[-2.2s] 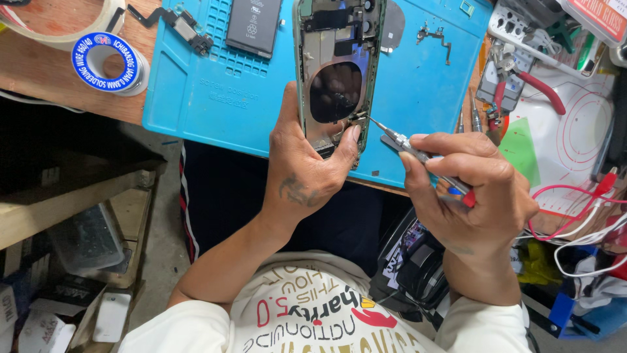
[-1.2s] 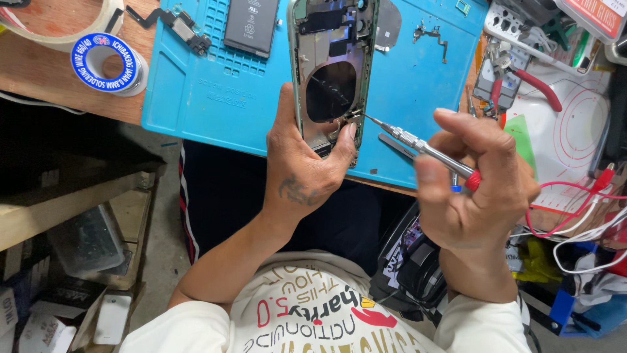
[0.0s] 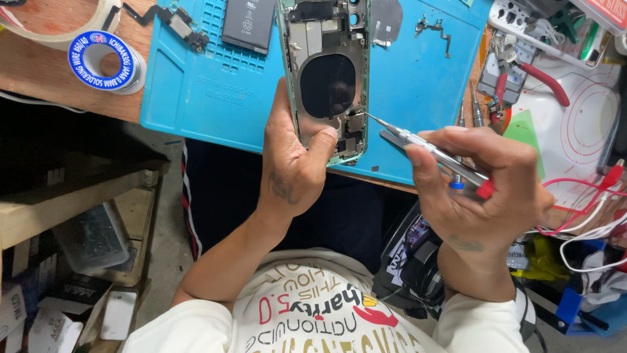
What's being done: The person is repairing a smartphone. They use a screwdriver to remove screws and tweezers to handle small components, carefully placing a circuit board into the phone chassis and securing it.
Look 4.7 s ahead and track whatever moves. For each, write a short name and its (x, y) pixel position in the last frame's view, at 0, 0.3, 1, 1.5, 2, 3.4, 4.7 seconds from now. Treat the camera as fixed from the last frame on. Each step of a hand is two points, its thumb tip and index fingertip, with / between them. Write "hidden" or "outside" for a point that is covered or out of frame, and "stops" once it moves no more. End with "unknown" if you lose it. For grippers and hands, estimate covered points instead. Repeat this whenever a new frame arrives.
green smartphone chassis: (326, 71) (326, 72) (329, 64) (331, 65) (317, 59) (296, 58) (346, 75)
silver screwdriver with red cap: hidden (490, 138) (448, 120) (457, 120) (507, 110) stops
metal tweezers: (400, 144) (400, 144) (400, 144) (400, 144) (400, 144) (437, 144) hidden
left hand: (330, 130)/(326, 92) (344, 129)/(329, 80) (316, 111)/(317, 58) (312, 122)/(318, 74) (316, 110)/(306, 58) (274, 91)/(296, 90) (358, 110)/(352, 85)
right hand: (414, 147)/(467, 142) (481, 139)/(520, 140) (447, 126)/(462, 127) (450, 129)/(463, 128) (457, 127)/(469, 133) (411, 139)/(424, 124) (360, 137)/(375, 106)

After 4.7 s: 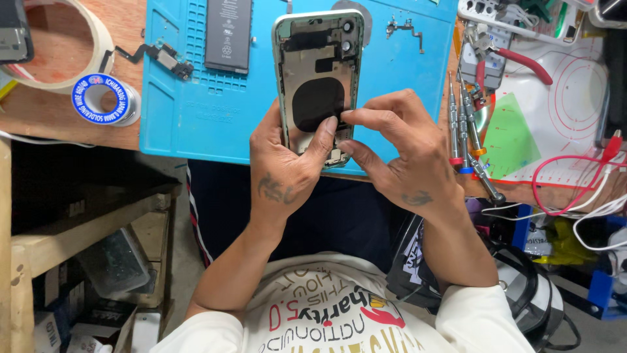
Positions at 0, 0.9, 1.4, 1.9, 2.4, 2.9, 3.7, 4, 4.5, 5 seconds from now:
green smartphone chassis: (317, 90) (322, 91) (308, 90) (297, 91) (298, 85) (303, 93) (267, 86) (247, 88) (266, 92) (281, 94)
left hand: (333, 121)/(326, 99) (337, 122)/(330, 102) (302, 110)/(311, 111) (275, 112)/(302, 96) (280, 106)/(303, 113) (280, 114)/(307, 108) (251, 131)/(258, 105) (237, 137)/(253, 124) (257, 126)/(275, 123) (272, 128)/(287, 116)
right hand: (341, 146)/(348, 115) (342, 150)/(353, 127) (366, 132)/(381, 107) (386, 126)/(396, 114) (450, 84)/(455, 71) (441, 56)/(443, 41) (367, 126)/(369, 115) (339, 158)/(348, 112) (335, 168)/(344, 119) (336, 171)/(344, 118)

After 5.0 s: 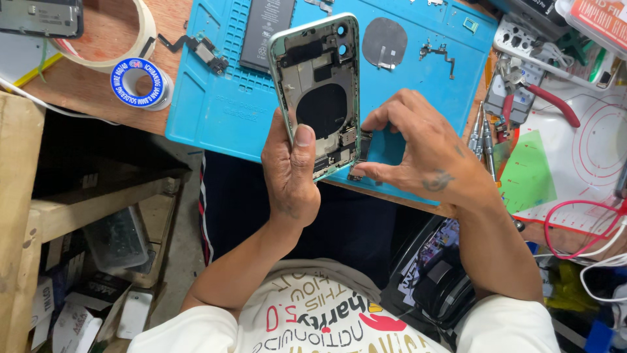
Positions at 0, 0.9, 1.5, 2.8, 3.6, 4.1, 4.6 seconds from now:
green smartphone chassis: (317, 96) (360, 111) (365, 111) (369, 118) (365, 117) stops
phone circuit board: (362, 154) (396, 124) (387, 125) (389, 137) (385, 121) stops
left hand: (305, 127)/(318, 118) (333, 133)/(349, 118) (336, 130)/(353, 108) (335, 145)/(354, 129) (330, 136)/(350, 122) (326, 137)/(346, 111) (336, 137)/(349, 120)
right hand: (356, 177)/(371, 127) (403, 128)/(437, 106) (389, 130)/(415, 105) (396, 141)/(422, 118) (380, 128)/(402, 101) (380, 134)/(407, 95) (387, 133)/(412, 105)

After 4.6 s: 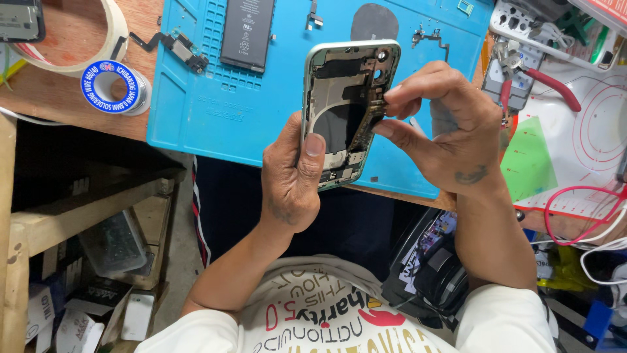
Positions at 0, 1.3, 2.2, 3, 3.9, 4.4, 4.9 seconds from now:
green smartphone chassis: (345, 114) (341, 100) (350, 95) (350, 97) (351, 101) (337, 99) (332, 98)
phone circuit board: (370, 118) (357, 102) (367, 92) (371, 91) (374, 97) (363, 106) (360, 107)
left hand: (317, 139)/(332, 118) (328, 143)/(336, 109) (351, 153)/(351, 110) (349, 153)/(350, 116) (341, 149)/(343, 104) (346, 136)/(333, 102) (345, 134)/(330, 108)
right hand: (373, 131)/(397, 101) (354, 125)/(378, 93) (364, 109)/(381, 92) (366, 106)/(387, 103) (362, 107)/(400, 78) (368, 102)/(390, 81) (372, 122)/(393, 86)

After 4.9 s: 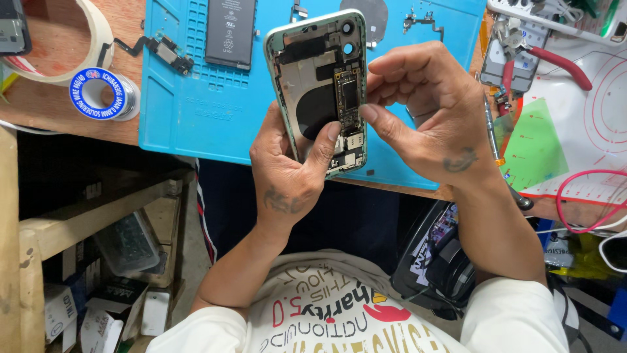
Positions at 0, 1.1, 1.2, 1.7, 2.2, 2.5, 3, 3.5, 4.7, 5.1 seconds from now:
green smartphone chassis: (320, 92) (302, 91) (303, 91) (304, 94) (305, 96) (309, 97) (312, 99) (325, 100) (331, 106) (331, 104)
phone circuit board: (349, 99) (329, 94) (331, 95) (334, 100) (333, 100) (336, 102) (338, 102) (349, 100) stops
left hand: (336, 127)/(319, 102) (321, 122)/(306, 103) (322, 123)/(307, 102) (323, 124)/(307, 102) (318, 120)/(308, 105) (322, 120)/(309, 107) (325, 119)/(304, 118) (336, 121)/(310, 119) (334, 130)/(314, 124) (333, 129)/(312, 123)
right hand: (362, 114)/(379, 77) (343, 137)/(345, 117) (343, 139)/(346, 120) (343, 162)/(348, 130) (340, 174)/(346, 132) (337, 167)/(347, 132) (337, 151)/(349, 130) (340, 115)/(376, 73) (342, 106)/(366, 63) (342, 108)/(366, 64)

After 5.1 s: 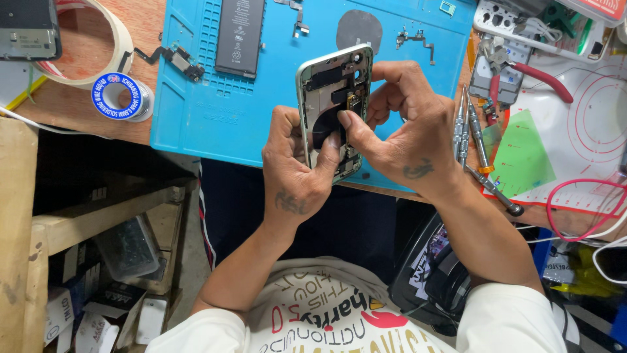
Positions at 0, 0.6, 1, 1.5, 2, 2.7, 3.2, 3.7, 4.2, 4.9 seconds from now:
green smartphone chassis: (334, 112) (323, 109) (321, 107) (314, 110) (311, 108) (313, 109) (314, 108) (314, 109) (306, 110) (306, 108)
phone circuit board: (353, 110) (346, 109) (345, 108) (339, 110) (336, 108) (338, 108) (339, 110) (339, 110) (333, 109) (332, 109)
left hand: (336, 135)/(316, 129) (328, 129)/(307, 121) (330, 132)/(307, 96) (327, 124)/(300, 101) (325, 122)/(299, 100) (330, 125)/(299, 106) (331, 123)/(302, 104) (330, 124)/(299, 104) (324, 126)/(292, 108) (323, 123)/(290, 105)
right hand: (344, 115)/(367, 76) (335, 124)/(366, 73) (337, 119)/(365, 72) (362, 112)/(358, 84) (377, 122)/(375, 114) (433, 164)/(390, 140) (465, 154)/(402, 126) (468, 163)/(405, 126) (351, 150)/(353, 127) (348, 154)/(346, 139)

